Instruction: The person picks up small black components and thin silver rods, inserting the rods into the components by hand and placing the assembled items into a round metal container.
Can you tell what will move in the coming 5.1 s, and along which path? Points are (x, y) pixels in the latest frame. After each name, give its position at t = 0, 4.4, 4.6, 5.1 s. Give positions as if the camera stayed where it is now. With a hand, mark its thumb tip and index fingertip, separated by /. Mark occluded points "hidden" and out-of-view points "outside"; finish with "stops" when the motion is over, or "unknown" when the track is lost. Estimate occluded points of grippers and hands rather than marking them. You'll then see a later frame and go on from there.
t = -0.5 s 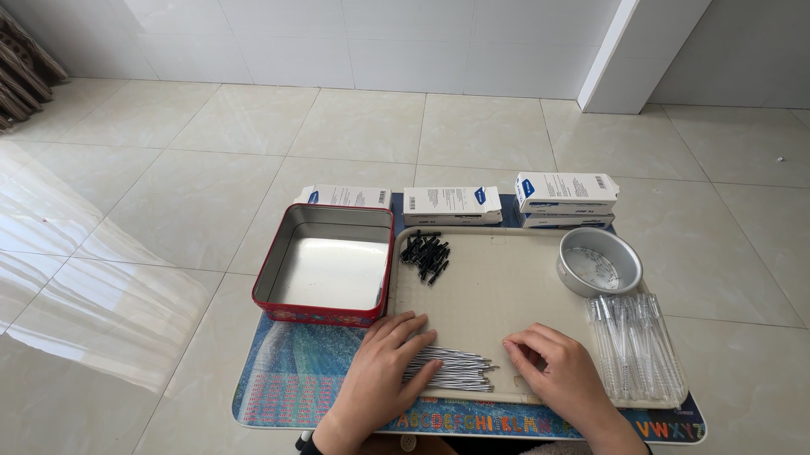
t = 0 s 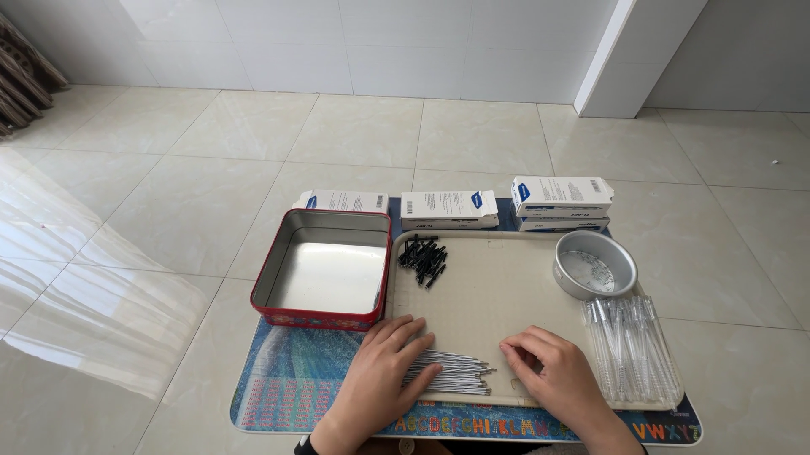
left hand: (439, 366)/(432, 341) (425, 411)/(420, 388) (417, 391)/(412, 370) (419, 385)/(419, 373)
right hand: (504, 352)/(500, 352) (485, 377)/(483, 379) stops

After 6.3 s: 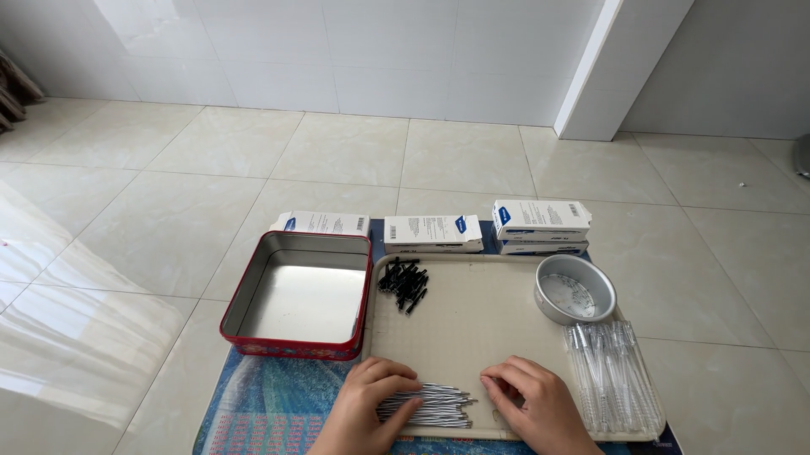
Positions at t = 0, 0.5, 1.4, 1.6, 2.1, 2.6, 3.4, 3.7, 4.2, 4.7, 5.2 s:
thin silver pen refill: hidden hidden (402, 350) (401, 352) (405, 356) (487, 412) (489, 408) (491, 409) (473, 408) (455, 388) (465, 384)
small metal spring: hidden hidden hidden hidden hidden (549, 353) (527, 368) (525, 377) (494, 386) (479, 376) (496, 388)
left hand: (420, 400)/(423, 391) (410, 384)/(411, 385) (388, 357)/(388, 362) (387, 360)/(387, 362) (391, 362)/(390, 366) (464, 419)/(476, 426) (472, 419)/(480, 424) (473, 420)/(481, 423) (456, 418)/(468, 419) (438, 402)/(450, 405) (443, 376)/(443, 381)
right hand: (484, 386)/(480, 382) (484, 387)/(480, 385) (608, 342)/(614, 337) (582, 294)/(582, 290) (588, 291)/(572, 288) (549, 356)/(539, 351) (524, 372)/(518, 368) (520, 379)/(516, 378) (593, 352)/(607, 362) (596, 378)/(593, 374) (546, 401)/(534, 389)

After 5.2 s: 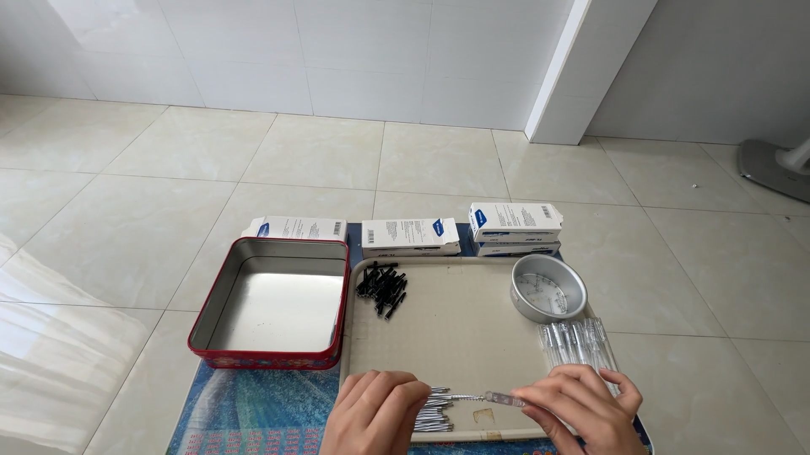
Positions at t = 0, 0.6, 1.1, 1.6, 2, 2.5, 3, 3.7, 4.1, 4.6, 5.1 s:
thin silver pen refill: (445, 397) (470, 366) (487, 345) (468, 354) (452, 360) (412, 368) (380, 377) (395, 377) stops
small metal spring: (476, 398) hidden hidden hidden hidden hidden hidden (445, 355) (445, 355) hidden hidden
clear plastic pen barrel: (529, 404) (492, 374) (496, 352) (484, 360) (476, 363) (493, 368) (485, 360) (509, 371) (531, 352) (542, 360) (552, 379)
small black pen component: hidden hidden (407, 315) (410, 312) (408, 338) (360, 353) (356, 361) (351, 371) (427, 341) (448, 310) (452, 312)
left hand: (422, 390)/(423, 395) (424, 355)/(427, 344) (383, 328)/(393, 322) (401, 335)/(411, 296) (427, 360)/(430, 362) (380, 372)/(383, 376) (350, 389)/(351, 391) (355, 390)/(362, 394) (423, 364)/(429, 357) (423, 337)/(440, 338) (429, 338)/(443, 339)
right hand: (525, 408)/(513, 397) (488, 380)/(469, 376) (490, 356)/(478, 340) (473, 364)/(461, 345) (468, 368)/(456, 349) (482, 376)/(471, 358) (504, 371)/(467, 365) (508, 383)/(496, 359) (524, 357)/(514, 343) (540, 361)/(515, 354) (549, 360)/(519, 348)

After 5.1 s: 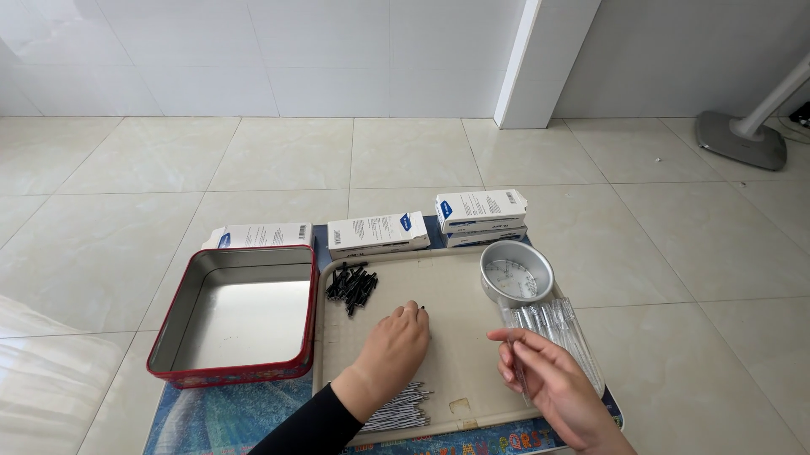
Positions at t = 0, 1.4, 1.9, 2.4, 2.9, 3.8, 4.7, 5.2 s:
thin silver pen refill: (367, 380) (367, 380) (367, 380) (367, 380) (367, 380) (369, 376) (389, 361) (389, 355)
small metal spring: hidden hidden (443, 331) hidden hidden hidden (402, 356) (403, 349)
clear plastic pen barrel: (518, 367) hidden hidden hidden (468, 358) stops
small black pen component: (421, 308) (426, 318) (364, 281) hidden hidden hidden hidden hidden
left hand: (400, 336)/(414, 336) (424, 339)/(428, 338) (366, 307)/(364, 298) (333, 323)/(348, 319) (337, 315)/(344, 317) (362, 374)/(359, 377) (383, 356)/(375, 363) (377, 356)/(377, 357)
right hand: (514, 347)/(485, 338) (441, 347)/(435, 334) (455, 334)/(448, 321) (444, 343)/(442, 327) (436, 350)/(434, 345) (428, 356)/(419, 343) (415, 368)/(407, 354) (508, 336)/(517, 334)

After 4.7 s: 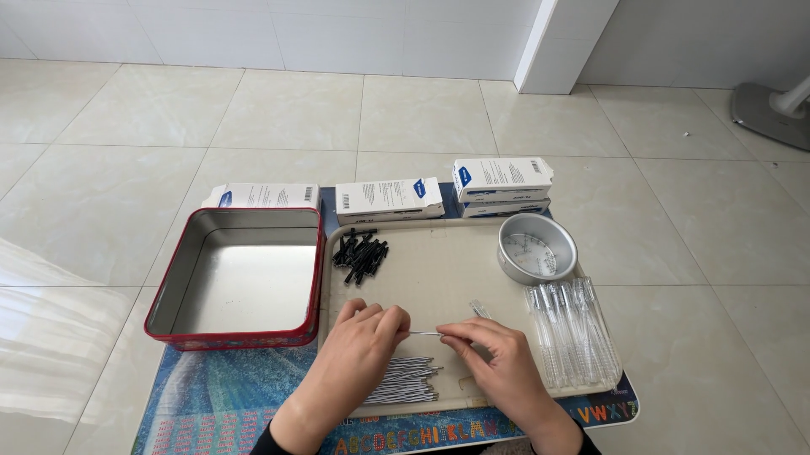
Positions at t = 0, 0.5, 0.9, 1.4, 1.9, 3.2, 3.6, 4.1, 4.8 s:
thin silver pen refill: (411, 334) (412, 327) (412, 324) (415, 319) (424, 306) (475, 318) (473, 320) (471, 320) hidden
clear plastic pen barrel: hidden hidden (548, 327) (489, 327) (467, 318) (475, 318) (473, 320) (471, 320) (467, 325)
small black pen component: hidden hidden hidden hidden hidden (402, 255) (422, 294) (410, 304) (425, 309)
left hand: (407, 329)/(399, 335) (400, 329)/(401, 330) (401, 324)/(402, 327) (388, 318)/(402, 321) (397, 308)/(403, 248) (374, 273)/(379, 271) (405, 303)/(403, 297) (393, 287)/(396, 292) (412, 294)/(409, 301)
right hand: (442, 344)/(433, 329) (537, 314)/(546, 312) (534, 316)/(540, 313) (477, 333)/(477, 320) (442, 329)/(445, 311) (453, 325)/(457, 312) (451, 326)/(455, 313) (451, 328)/(454, 314) (447, 331)/(449, 318)

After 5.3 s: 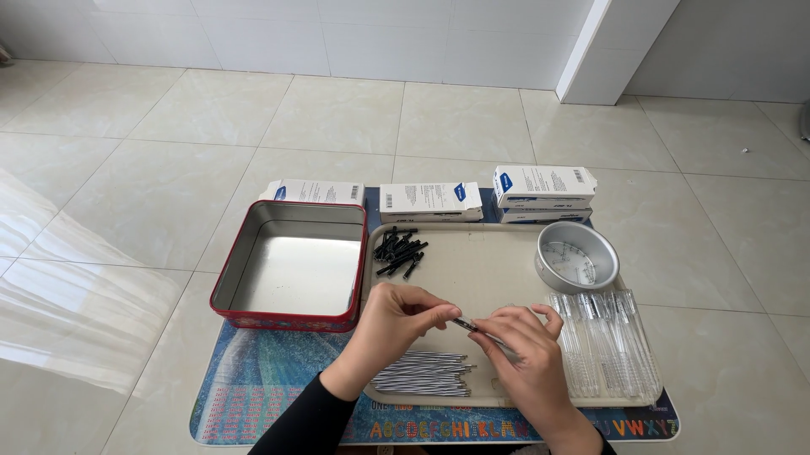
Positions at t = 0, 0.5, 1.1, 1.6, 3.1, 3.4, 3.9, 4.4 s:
clear plastic pen barrel: (526, 338) (526, 338) (526, 338) (526, 338) (526, 338) (526, 338) (526, 338) (507, 336)
clear plastic pen barrel: (494, 340) (497, 345) (497, 340) (501, 337) (346, 262) (347, 267) stops
small black pen component: (463, 324) (465, 328) (465, 322) (465, 317) (340, 289) stops
left hand: (458, 312)/(455, 319) (457, 309)/(456, 325) (461, 305)/(449, 318) (451, 295)/(462, 307) (345, 276)/(331, 284) (339, 286)/(331, 294) (401, 358)/(398, 350) (374, 352)/(396, 358)
right hand: (470, 339)/(471, 326) (468, 342)/(472, 330) (471, 339)/(476, 326) (479, 336)/(487, 317) (478, 330)/(494, 292) (546, 315)/(550, 296) (539, 354)/(546, 335) (503, 344)/(496, 328)

